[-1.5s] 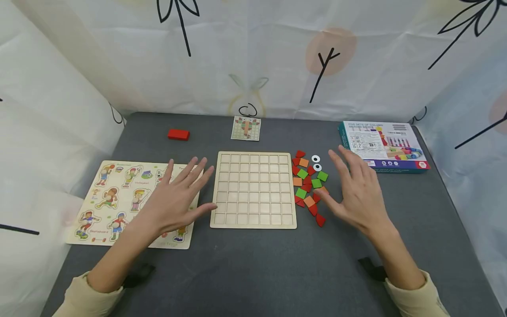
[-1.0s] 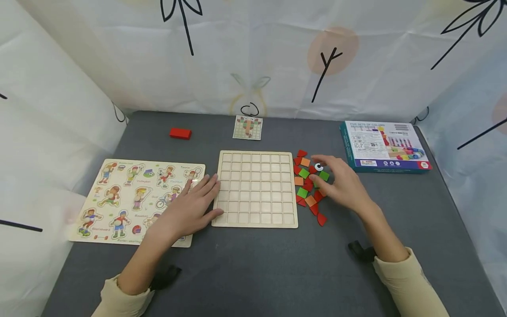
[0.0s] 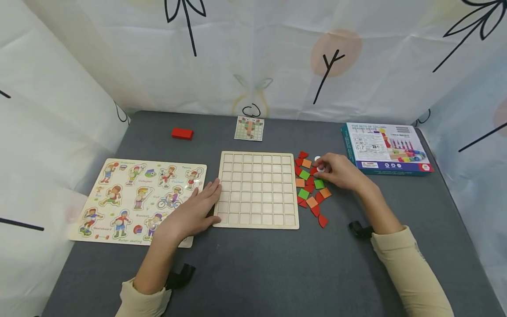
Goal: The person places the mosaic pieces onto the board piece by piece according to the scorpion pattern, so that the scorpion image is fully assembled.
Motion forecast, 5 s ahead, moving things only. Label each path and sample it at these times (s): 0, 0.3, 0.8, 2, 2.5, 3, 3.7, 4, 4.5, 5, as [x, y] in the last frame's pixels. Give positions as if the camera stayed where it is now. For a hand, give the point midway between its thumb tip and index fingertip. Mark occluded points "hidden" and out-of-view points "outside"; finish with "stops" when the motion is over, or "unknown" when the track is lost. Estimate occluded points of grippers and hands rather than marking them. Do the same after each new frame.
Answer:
red quarter-circle tile: [314, 171] [315, 169] [304, 169] [287, 173] [286, 173] [286, 169] stops
right hand: [314, 173] [316, 171] [305, 171] [286, 173] [286, 172] [284, 166] [286, 166] [292, 163] [303, 176] [305, 175]

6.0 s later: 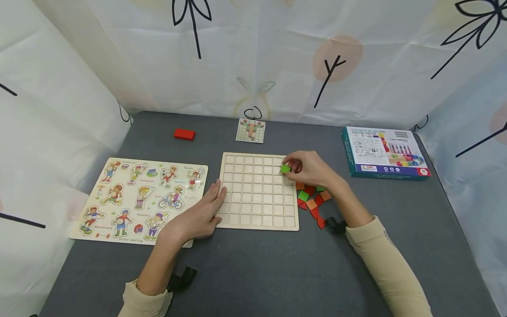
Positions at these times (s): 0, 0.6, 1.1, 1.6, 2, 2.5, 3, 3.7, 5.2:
red quarter-circle tile: [303, 156] [303, 156] [303, 156] [303, 156] [302, 156] [301, 154] [299, 153] [285, 158] [277, 163]
right hand: [284, 171] [276, 171] [284, 167] [304, 157] [302, 156] [302, 155] [298, 154] [284, 156] [277, 161]

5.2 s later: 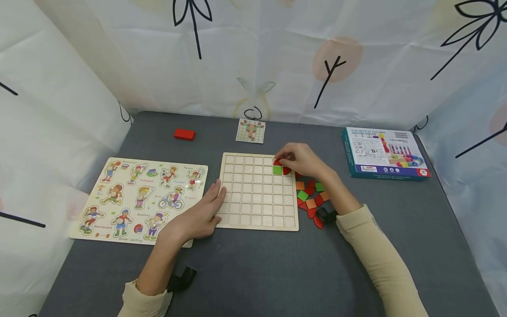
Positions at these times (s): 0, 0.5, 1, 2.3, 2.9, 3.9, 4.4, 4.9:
round white eye tile: hidden hidden [319, 163] [311, 160] [288, 162] [269, 161] stops
right hand: [277, 161] [298, 156] [317, 164] [309, 163] [288, 163] [266, 162] stops

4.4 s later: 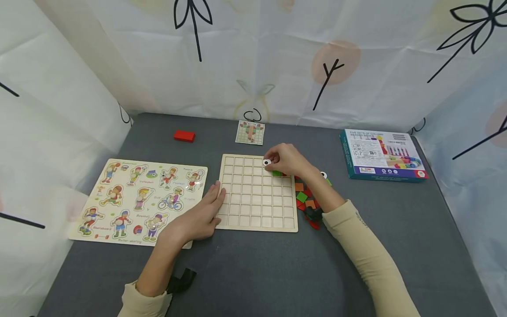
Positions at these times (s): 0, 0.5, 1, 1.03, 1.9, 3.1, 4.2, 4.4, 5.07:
red quarter-circle tile: hidden hidden hidden hidden [298, 166] [297, 162] [276, 165] [272, 169] [266, 170]
right hand: [264, 165] [267, 164] [284, 163] [285, 163] [299, 168] [297, 164] [276, 168] [269, 172] [264, 173]

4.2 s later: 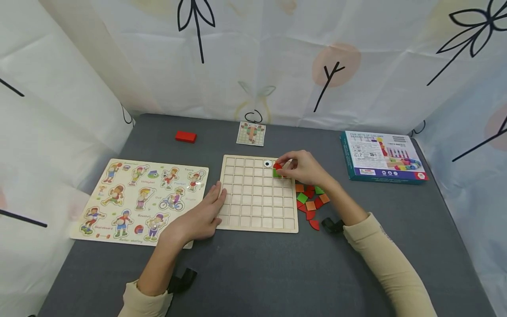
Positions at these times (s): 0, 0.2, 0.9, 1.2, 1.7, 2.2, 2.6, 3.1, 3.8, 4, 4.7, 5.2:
red quarter-circle tile: [277, 166] [273, 170] [267, 171] stops
orange square tile: hidden hidden [308, 169] [308, 169] [307, 169] [307, 169] [308, 169] [297, 168] [268, 171] [264, 170] [259, 172] [258, 172]
right hand: [277, 169] [270, 173] [264, 174] [265, 173] [285, 166] [303, 169] [306, 170] [296, 170] [265, 173] [261, 172] [256, 172] [274, 167]

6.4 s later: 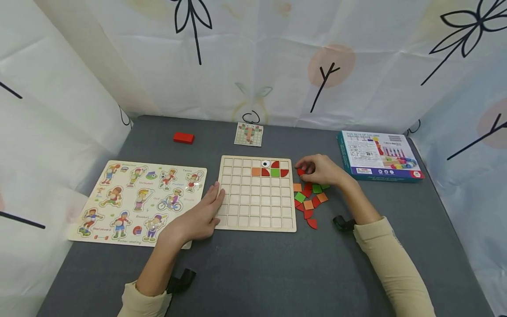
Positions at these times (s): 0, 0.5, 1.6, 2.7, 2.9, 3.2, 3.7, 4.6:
red quarter-circle tile: [300, 173] [303, 172] [295, 168] [247, 171] stops
right hand: [298, 173] [301, 174] [296, 171] [246, 173] [246, 173] [246, 173] [264, 172] [306, 188]

